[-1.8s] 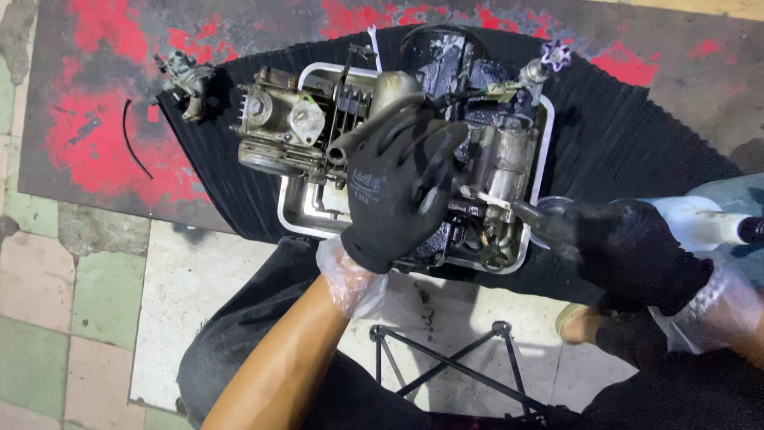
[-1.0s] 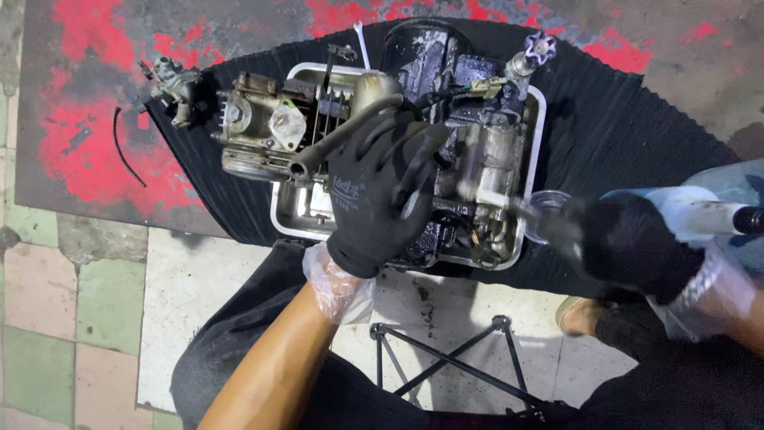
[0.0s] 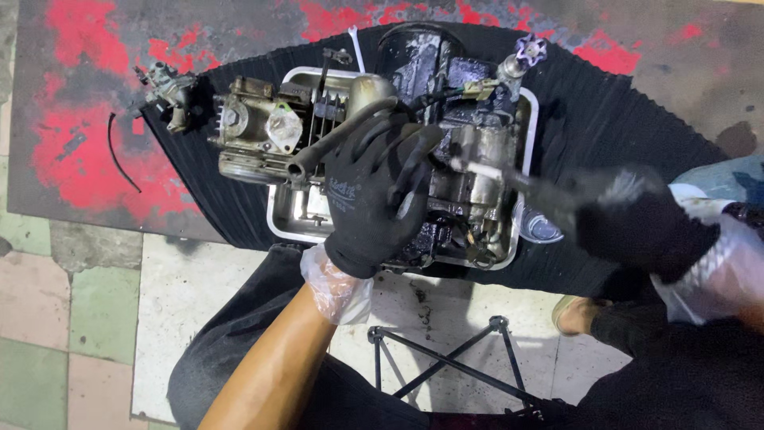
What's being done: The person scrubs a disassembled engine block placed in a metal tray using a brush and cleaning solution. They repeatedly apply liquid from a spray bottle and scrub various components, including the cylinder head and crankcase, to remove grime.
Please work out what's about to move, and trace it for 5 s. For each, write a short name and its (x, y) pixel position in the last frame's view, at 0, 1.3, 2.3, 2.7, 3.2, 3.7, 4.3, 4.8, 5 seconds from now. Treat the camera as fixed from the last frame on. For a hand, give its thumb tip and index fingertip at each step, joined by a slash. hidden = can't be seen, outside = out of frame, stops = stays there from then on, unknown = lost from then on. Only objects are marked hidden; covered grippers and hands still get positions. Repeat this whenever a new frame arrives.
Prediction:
white and orange toothbrush: (501, 174) (492, 175) (478, 193) (510, 187) (485, 216) (472, 233) (464, 228) (470, 225) (486, 202)
engine block with hose and wires: (389, 143) (385, 150) (385, 147) (390, 145) (386, 145) (390, 142) (404, 137) (400, 147) (401, 151)
left hand: (422, 177)/(435, 129) (429, 173)/(439, 129) (429, 167)/(440, 125) (403, 165)/(413, 117) (369, 136)/(370, 110) (370, 136)/(365, 111) (375, 125)/(365, 100) (372, 132)/(358, 106) (374, 135)/(364, 113)
right hand: (618, 219)/(591, 210) (561, 255)/(548, 243) (525, 238)/(487, 182) (572, 221)/(530, 183) (533, 258)/(504, 229) (474, 259)/(477, 232) (442, 272)/(466, 223) (452, 286)/(470, 239) (479, 259)/(491, 209)

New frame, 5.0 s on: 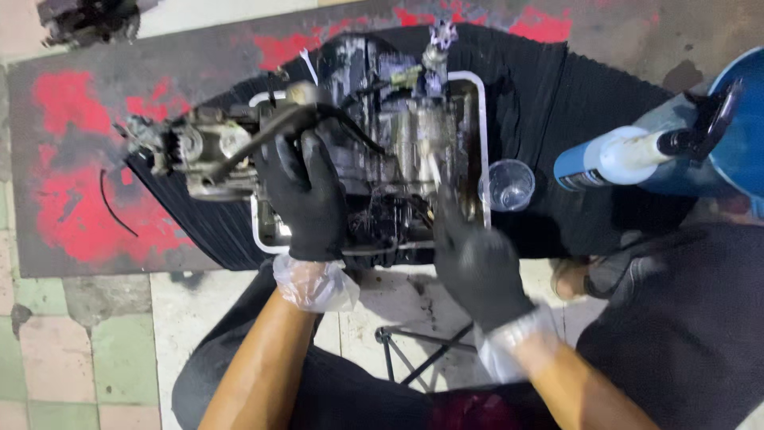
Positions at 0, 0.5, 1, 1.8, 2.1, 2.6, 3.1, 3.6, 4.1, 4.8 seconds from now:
white and orange toothbrush: (437, 179) (442, 188) (451, 168) (423, 138) (417, 126) (417, 133) (419, 140) (420, 129) (480, 106) (433, 136)
engine block with hose and wires: (339, 146) (340, 138) (343, 134) (336, 129) (335, 135) (319, 142) (319, 145) (320, 146) (330, 136) (352, 124)
left hand: (309, 135)/(298, 119) (310, 132)/(298, 109) (312, 130)/(300, 113) (308, 129)/(297, 109) (314, 131)/(301, 110) (312, 131)/(297, 107) (315, 131)/(305, 109) (322, 132)/(312, 107) (415, 172)/(397, 133) (426, 142)/(392, 94)
right hand: (443, 234)/(443, 185) (445, 239)/(448, 197) (446, 221)/(454, 183) (424, 175)/(426, 137) (434, 176)/(422, 142) (438, 123)/(511, 161) (433, 144)/(506, 178) (449, 162)/(442, 132) (486, 125)/(480, 86) (444, 172)/(444, 145)

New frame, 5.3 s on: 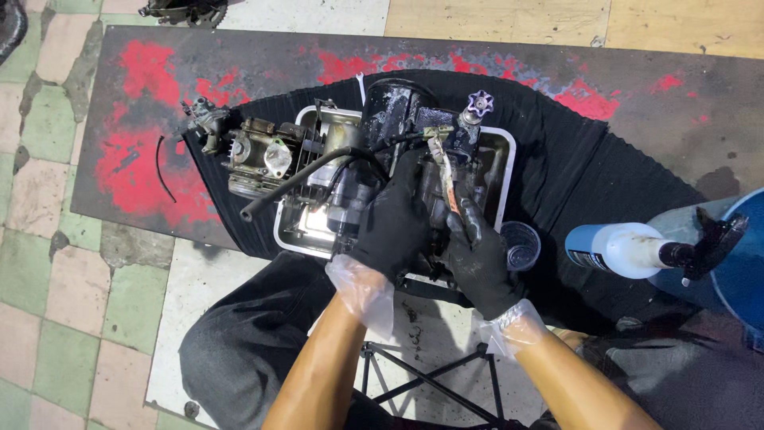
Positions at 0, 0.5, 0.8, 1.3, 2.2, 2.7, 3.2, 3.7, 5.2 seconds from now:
white and orange toothbrush: (448, 185) (444, 224) (430, 208) (435, 188) (441, 209) (433, 176) (423, 170) (425, 171) (408, 237)
engine block with hose and wires: (372, 173) (373, 185) (364, 180) (358, 179) (362, 169) (362, 172) (365, 174) (367, 176) (355, 172)
left hand: (420, 198)/(419, 148) (412, 276)/(426, 223) (414, 269)/(424, 225) (419, 269)/(418, 223) (415, 267)/(413, 240) (417, 271)/(414, 253) (419, 274)/(418, 262) (420, 273)/(420, 248) (371, 226)/(367, 225)
right hand: (450, 222)/(456, 193) (467, 253)/(456, 219) (467, 237)/(444, 193) (445, 237)/(439, 193) (509, 215)/(487, 207) (464, 212)/(440, 186) (447, 202)/(428, 175) (447, 200)/(421, 173) (408, 294)/(417, 252)

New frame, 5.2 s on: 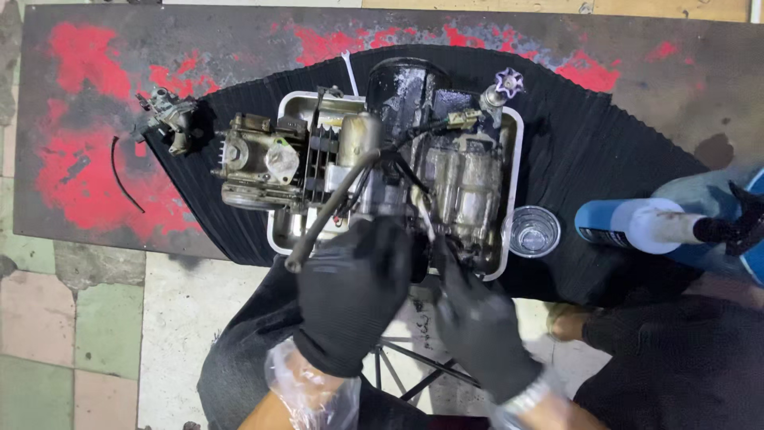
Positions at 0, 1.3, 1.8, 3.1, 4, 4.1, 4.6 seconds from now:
white and orange toothbrush: (431, 233) (443, 240) (468, 234) (448, 273) (494, 299) (494, 301) (500, 323)
blue spray bottle with black trigger: (649, 225) (649, 225) (649, 225) (649, 225) (649, 225) (649, 225) (628, 218)
left hand: (402, 230)/(394, 229) (378, 211)/(348, 203) (382, 211)/(346, 202) (380, 224)/(353, 214) (499, 320)/(477, 330) (498, 323)/(473, 326) (498, 345)/(476, 339)
right hand: (438, 295)/(444, 249) (430, 309)/(450, 250) (510, 281)/(469, 238) (442, 313)/(452, 271) (626, 283)/(711, 272) (649, 231)/outside (665, 184)/(712, 165)

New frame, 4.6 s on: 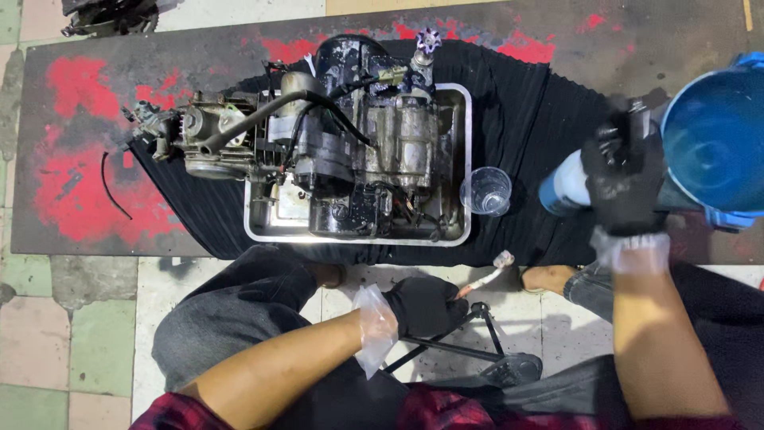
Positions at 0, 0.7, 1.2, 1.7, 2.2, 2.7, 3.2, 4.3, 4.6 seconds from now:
white and orange toothbrush: (468, 288) (468, 336) (465, 336) (467, 337) (469, 339) (465, 334) (459, 331) (464, 251) (444, 217)
blue spray bottle with black trigger: (575, 179) (493, 302) (472, 286) (464, 266) (501, 270) (511, 260) (529, 272) (579, 171) (579, 171)
left hand: (466, 306)/(449, 309) (440, 340)/(424, 337) (442, 347)/(429, 342) (439, 349)/(430, 344) (433, 347)/(427, 343) (430, 347)/(426, 343) (423, 345)/(423, 341) (469, 269)/(447, 294) (455, 235)/(451, 254)
right hand: (599, 143)/(632, 118) (435, 245)/(433, 220) (418, 230)/(412, 201) (403, 188)/(395, 144) (449, 189)/(443, 153) (455, 195)/(454, 170) (482, 215)/(484, 196) (545, 219)/(564, 195) (440, 279)/(459, 223)

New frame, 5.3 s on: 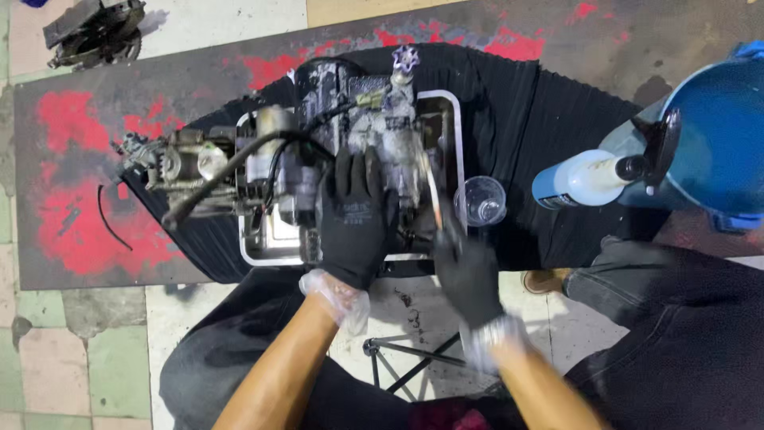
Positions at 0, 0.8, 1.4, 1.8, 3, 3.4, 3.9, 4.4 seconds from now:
white and orange toothbrush: (434, 203) (437, 205) (433, 213) (435, 206) (485, 228) (451, 240) (449, 232) (450, 230)
left hand: (393, 193)/(368, 148) (397, 187)/(371, 147) (398, 187)/(370, 146) (402, 187)/(374, 145) (433, 268)/(437, 263) (428, 276)/(429, 272) (415, 238)/(431, 245) (423, 237)/(421, 218)
right hand: (438, 238)/(442, 205) (438, 228)/(437, 216) (428, 243)/(427, 238) (432, 238)/(432, 233) (504, 257)/(489, 222) (479, 255)/(450, 223) (477, 256)/(448, 224) (471, 249)/(450, 224)

